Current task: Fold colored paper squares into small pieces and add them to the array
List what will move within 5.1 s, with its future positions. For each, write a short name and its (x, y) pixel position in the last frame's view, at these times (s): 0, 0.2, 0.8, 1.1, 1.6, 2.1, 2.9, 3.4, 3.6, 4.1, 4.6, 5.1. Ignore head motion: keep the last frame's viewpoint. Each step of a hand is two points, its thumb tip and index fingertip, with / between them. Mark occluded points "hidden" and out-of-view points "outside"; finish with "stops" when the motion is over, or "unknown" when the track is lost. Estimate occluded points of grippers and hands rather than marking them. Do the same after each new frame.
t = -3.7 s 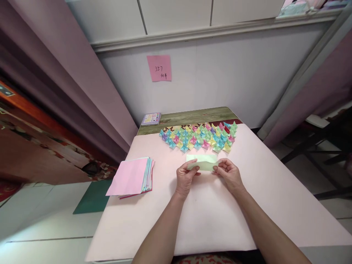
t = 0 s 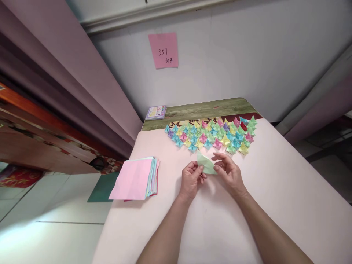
left hand: (205, 166)/(204, 167) (205, 167)/(204, 168) (208, 168)/(207, 170) (208, 167)/(207, 169) (202, 164)/(202, 161) (208, 169)/(209, 162) (209, 169)/(208, 165) (208, 168)/(206, 171) (210, 170)/(209, 170) (210, 170)/(209, 169) (202, 166)/(205, 166) (207, 168)/(207, 169)
right hand: (214, 167)/(214, 155) (220, 174)/(216, 158) (218, 180)/(211, 166) (214, 177)/(212, 167) (210, 174)/(207, 168) unknown

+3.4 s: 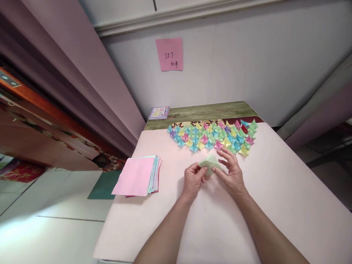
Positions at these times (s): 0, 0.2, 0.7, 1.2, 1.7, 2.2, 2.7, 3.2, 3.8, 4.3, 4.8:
light green origami paper: (211, 164) (211, 164) (210, 165) (209, 160) (207, 167) (207, 171) (208, 165) stops
left hand: (209, 168)/(207, 171) (210, 169)/(209, 170) (211, 169)/(210, 169) (203, 165)/(206, 165) (208, 168)/(207, 169) (205, 165)/(204, 169) (206, 165)/(205, 167) (206, 165)/(207, 167) (201, 162)/(202, 160) stops
right hand: (213, 168)/(218, 152) (213, 168)/(215, 157) (215, 169)/(213, 166) (212, 171)/(207, 168) (211, 168)/(210, 163) (210, 168)/(210, 171) (213, 168)/(213, 161) (212, 169)/(214, 165) (211, 170)/(210, 166) (209, 176)/(204, 166) (209, 174)/(204, 169)

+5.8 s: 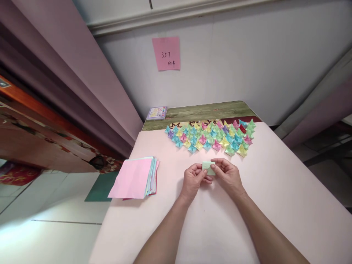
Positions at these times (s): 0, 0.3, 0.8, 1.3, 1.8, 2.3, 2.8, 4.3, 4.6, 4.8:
left hand: (209, 170)/(208, 169) (211, 171)/(211, 171) (208, 168)/(209, 168) (207, 169)/(208, 169) (204, 167)/(203, 168) (207, 167)/(203, 168) (204, 166)/(202, 163) (207, 168)/(204, 171) stops
right hand: (212, 166)/(212, 161) (212, 167)/(210, 159) (211, 170)/(208, 171) (210, 170)/(207, 163) (210, 169)/(209, 171) (211, 168)/(210, 163) (208, 171)/(208, 165) (211, 171)/(208, 170) (210, 170)/(209, 168) (210, 169)/(208, 164)

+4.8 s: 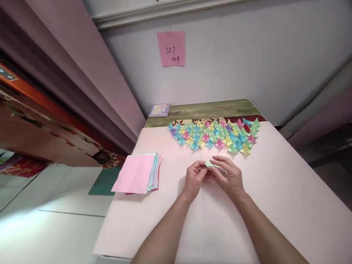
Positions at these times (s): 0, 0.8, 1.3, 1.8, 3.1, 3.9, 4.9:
light green origami paper: (209, 164) (208, 171) (208, 167) (206, 164) (208, 167) (206, 165) (184, 148)
left hand: (211, 167)/(209, 167) (206, 164)/(204, 171) (205, 163)/(204, 171) (198, 163)/(200, 162) (202, 167)/(208, 164) (202, 167)/(201, 167) (215, 190)/(212, 193)
right hand: (212, 167)/(211, 162) (209, 170)/(208, 169) (213, 168)/(209, 167) (220, 162)/(216, 159) (215, 167)/(210, 163) (215, 167)/(212, 166) (188, 153)/(188, 154)

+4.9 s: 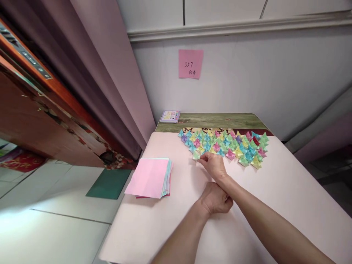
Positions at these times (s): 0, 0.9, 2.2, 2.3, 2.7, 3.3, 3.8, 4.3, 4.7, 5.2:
pink origami paper: (148, 177) (148, 177) (148, 177) (148, 177) (148, 177) (148, 177) (150, 173) (147, 162) (236, 196) (261, 188)
left hand: (228, 199)/(225, 202) (228, 198)/(225, 200) (164, 168)/(150, 162) (165, 172)/(149, 165) (167, 175)/(157, 172) (164, 178)/(156, 174) (161, 179)/(159, 177) (154, 172)/(158, 170) (230, 215)/(240, 207) (225, 196)/(215, 162)
right hand: (200, 160)/(201, 160) (197, 157)/(201, 158) (234, 186)/(236, 192) (234, 186)/(235, 191) (235, 186)/(234, 192) (235, 188)/(235, 192) (234, 190)/(235, 193) (235, 189)/(235, 184) (237, 202)/(231, 191) (265, 196)/(259, 188)

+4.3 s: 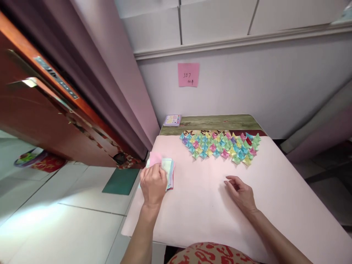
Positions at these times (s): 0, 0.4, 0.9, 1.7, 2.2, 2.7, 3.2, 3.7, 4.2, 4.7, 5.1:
pink origami paper: (155, 161) (218, 185) (231, 179) (223, 173) (217, 178) (215, 176) (220, 175) (222, 181) (228, 186) (229, 183) (230, 183)
left hand: (161, 169)/(164, 167) (216, 198)/(223, 193) (213, 185)/(206, 161) (210, 173)/(205, 164) (219, 178)/(218, 180) (219, 177)/(216, 178) (224, 180)/(224, 183) (232, 187)/(230, 185) (221, 179)/(219, 174) (228, 185)/(228, 186) (230, 187)/(228, 190)
right hand: (226, 182)/(227, 178) (224, 191)/(220, 183) (240, 185)/(238, 180) (235, 177)/(232, 178) (239, 178)/(233, 173) (238, 184)/(235, 169) (237, 187)/(237, 188) (234, 184)/(231, 184) (235, 187)/(234, 192) (235, 185)/(232, 184) (233, 187)/(232, 180)

